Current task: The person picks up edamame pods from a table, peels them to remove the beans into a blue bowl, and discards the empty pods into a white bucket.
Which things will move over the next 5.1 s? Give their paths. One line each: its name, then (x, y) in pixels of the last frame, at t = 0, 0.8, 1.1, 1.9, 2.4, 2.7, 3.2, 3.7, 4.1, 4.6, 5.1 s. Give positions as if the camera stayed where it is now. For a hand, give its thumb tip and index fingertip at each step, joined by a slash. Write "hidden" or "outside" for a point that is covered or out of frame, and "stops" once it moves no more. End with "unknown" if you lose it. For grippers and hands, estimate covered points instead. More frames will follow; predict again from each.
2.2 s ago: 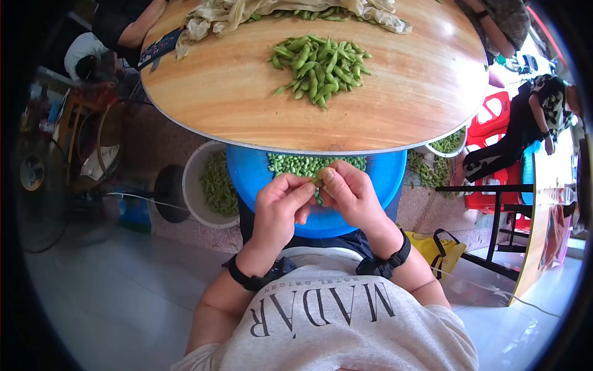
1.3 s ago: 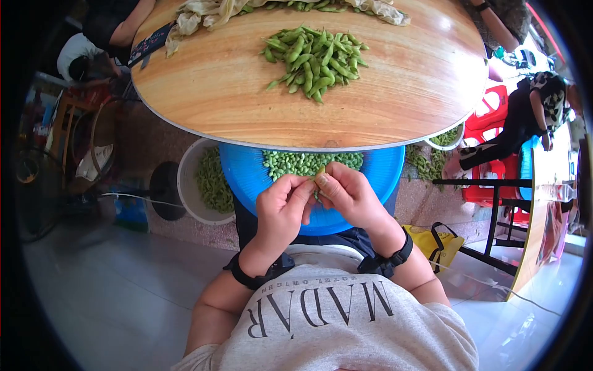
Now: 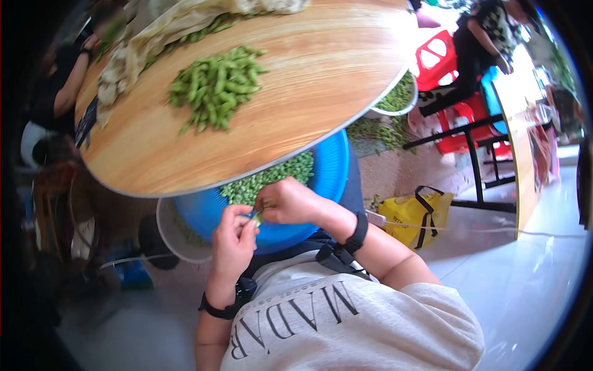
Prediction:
pile of green edamame pods: (216, 85) (216, 85) (216, 85) (216, 85) (216, 85) (216, 85) (216, 85) (222, 87) (216, 110) (203, 112) (203, 112)
green edamame pod: (257, 218) (258, 204) (248, 206) (250, 221) (246, 215) (242, 216) (204, 238) hidden hidden hidden hidden
green edamame pod: hidden hidden hidden hidden hidden hidden hidden hidden hidden (231, 169) (243, 219)
left hand: (253, 222)/(249, 211) (257, 206)/(252, 193) (249, 212)/(244, 199) (240, 210)/(245, 207) (237, 210)/(232, 210) (239, 218)/(232, 219) (206, 236)/(200, 225) (199, 60)/(195, 40) (206, 90)/(202, 74) (222, 181)/(222, 157) (249, 232)/(239, 221)
right hand: (267, 213)/(262, 207) (268, 211)/(268, 208) (256, 215)/(258, 207) (255, 218)/(251, 213) (245, 212)/(254, 210) (247, 216)/(249, 210) (275, 210)/(271, 204) (265, 53)/(265, 43) (239, 65)/(235, 60) (244, 160)/(245, 160) (249, 205)/(255, 223)

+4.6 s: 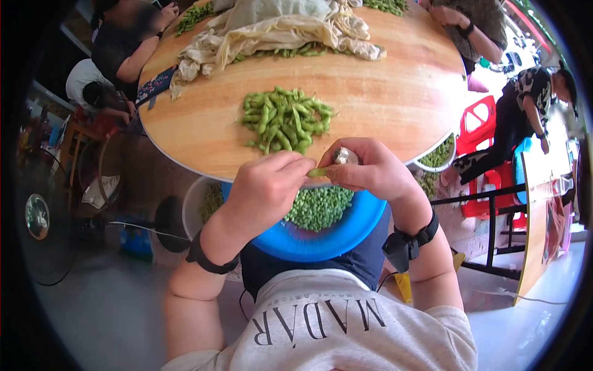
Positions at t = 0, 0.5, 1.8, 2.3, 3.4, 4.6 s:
green edamame pod: (316, 173) (300, 218) (306, 220) (305, 216) hidden hidden
left hand: (304, 180)/(313, 161) (301, 231)/(296, 219) (299, 220)/(303, 226) (299, 221)/(299, 214) (252, 205)/(254, 197) (299, 223)/(295, 213)
right hand: (330, 169)/(326, 170) (312, 208)/(309, 225) (303, 226)/(306, 218) (315, 213)/(316, 205) (329, 128)/(327, 119) (304, 204)/(307, 220)

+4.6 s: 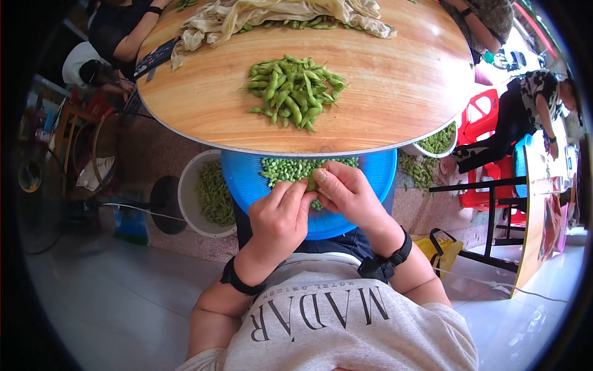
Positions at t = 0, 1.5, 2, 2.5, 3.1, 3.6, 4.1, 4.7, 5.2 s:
green edamame pod: (311, 183) (317, 191) (315, 184) (316, 192) (310, 197) (236, 177) hidden hidden hidden
small green edamame pod: hidden hidden hidden hidden hidden hidden (344, 89) (194, 174) (260, 181)
green edamame pod: hidden hidden hidden hidden hidden hidden hidden (355, 85) (294, 152)
left hand: (311, 193)/(306, 182) (307, 195)/(311, 196) (304, 191)/(307, 193) (312, 195)/(314, 199) (309, 199)/(308, 203) (237, 193)/(235, 187) (283, 163)/(286, 156) (193, 170)/(194, 164) (271, 186)/(272, 162)
right hand: (317, 172)/(319, 191) (330, 187)/(322, 184) (331, 185)/(331, 175) (323, 194)/(323, 187) (313, 200)/(317, 191) (338, 191)/(336, 183) (353, 86)/(353, 82) (350, 87)/(355, 84) (303, 160)/(303, 162)

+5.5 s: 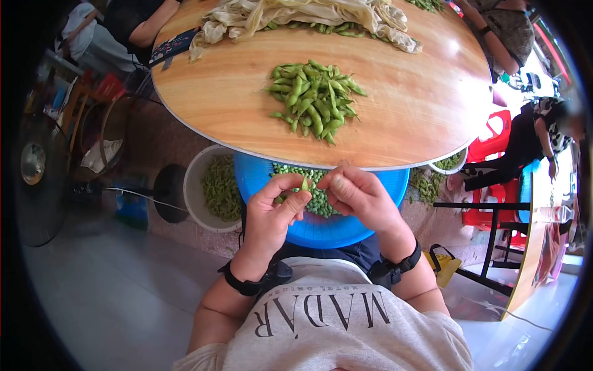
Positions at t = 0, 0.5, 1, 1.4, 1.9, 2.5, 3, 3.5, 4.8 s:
small green edamame pod: (279, 199) hidden hidden hidden hidden hidden hidden (227, 205) (321, 207)
green edamame pod: (305, 185) (315, 201) (316, 206) (317, 213) (316, 203) hidden hidden hidden hidden
left hand: (307, 193)/(307, 182) (314, 210)/(312, 203) (312, 206)/(313, 206) (316, 206)/(319, 211) (314, 201)/(312, 203) (193, 193)/(187, 187) (237, 195)/(242, 195) (221, 206)/(226, 201) (309, 204)/(313, 205)
right hand: (330, 179)/(321, 189) (323, 192)/(319, 209) (316, 198)/(321, 210) (317, 217)/(325, 210) (319, 210)/(319, 202) (347, 193)/(344, 185) (287, 176)/(288, 171) (282, 182)/(281, 173) (329, 198)/(330, 216)

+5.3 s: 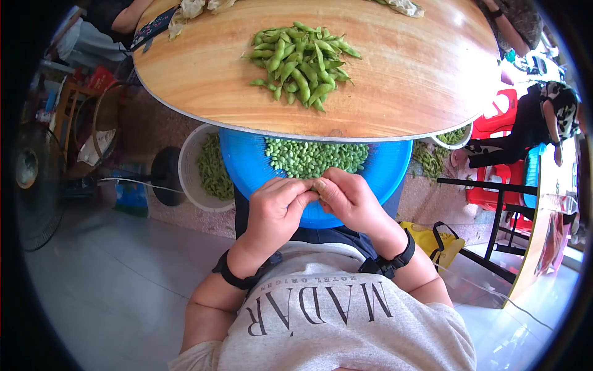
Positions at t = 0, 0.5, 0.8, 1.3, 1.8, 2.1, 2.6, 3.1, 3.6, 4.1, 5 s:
small green edamame pod: (313, 186) (309, 186) (312, 186) (313, 200) (310, 197) (311, 193) (312, 191) (197, 163) hidden hidden hidden
green edamame pod: hidden hidden hidden hidden hidden hidden hidden hidden (304, 123) (319, 170) (309, 202)
left hand: (312, 190)/(312, 186) (298, 165)/(305, 177) (312, 175)/(312, 184) (312, 197)/(316, 197) (313, 191)/(316, 193) (314, 187)/(316, 189) (314, 190)/(319, 192) (205, 177)/(199, 168) (285, 128)/(305, 130) (319, 181)/(316, 168) (302, 190)/(304, 192)
right hand: (316, 182)/(321, 196) (319, 192)/(321, 191) (323, 180)/(324, 172) (323, 193)/(321, 186) (328, 186)/(321, 186) (329, 182)/(327, 175) (323, 188)/(324, 181) (339, 162)/(340, 155) (321, 130)/(316, 112) (339, 156)/(324, 178) (316, 208)/(323, 201)

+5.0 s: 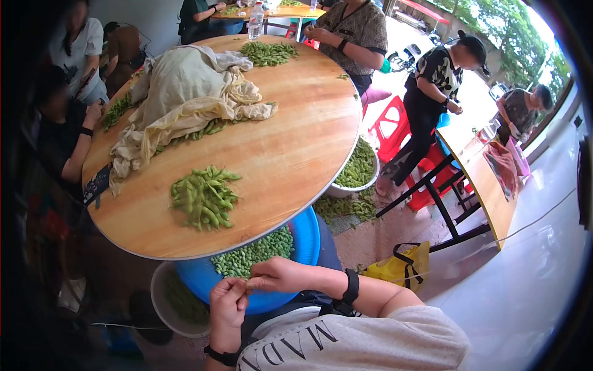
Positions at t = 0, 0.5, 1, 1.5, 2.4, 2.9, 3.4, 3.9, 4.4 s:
green edamame pod: (246, 286) (190, 288) hidden hidden hidden hidden hidden hidden hidden
green edamame pod: hidden hidden (213, 202) (236, 243) (236, 261) (237, 260) (244, 280) (245, 285) (250, 280)
left hand: (239, 280)/(242, 281) (195, 290)/(188, 282) (187, 248)/(182, 235) (237, 254)/(232, 245) (238, 266)/(236, 265) (227, 259)/(241, 267) (240, 275)/(247, 281) (247, 287)/(250, 289) (246, 286)/(243, 292)
right hand: (250, 286)/(257, 282) (248, 265)/(248, 254) (222, 205)/(224, 197) (245, 225)/(250, 242) (235, 251)/(243, 260) (242, 252)/(249, 261) (247, 278)/(244, 271) (250, 282)/(247, 276) (261, 269)/(255, 262)

